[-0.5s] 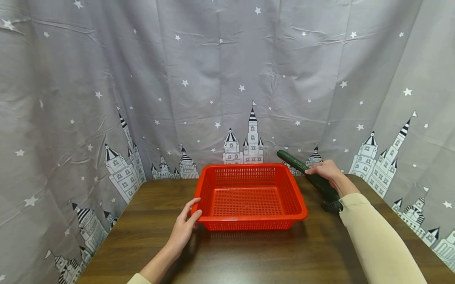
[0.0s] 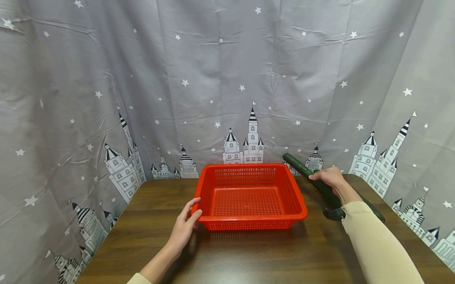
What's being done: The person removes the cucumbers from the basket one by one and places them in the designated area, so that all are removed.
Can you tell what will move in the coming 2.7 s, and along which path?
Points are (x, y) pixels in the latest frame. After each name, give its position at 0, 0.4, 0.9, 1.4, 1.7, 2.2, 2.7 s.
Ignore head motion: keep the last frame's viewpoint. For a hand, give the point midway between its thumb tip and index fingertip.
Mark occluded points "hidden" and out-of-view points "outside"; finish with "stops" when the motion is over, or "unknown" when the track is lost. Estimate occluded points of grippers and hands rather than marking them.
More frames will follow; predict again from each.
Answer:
long green cucumber: (318, 181) (320, 187) (321, 192) (318, 197) stops
right hand: (301, 177) (304, 184) (304, 190) stops

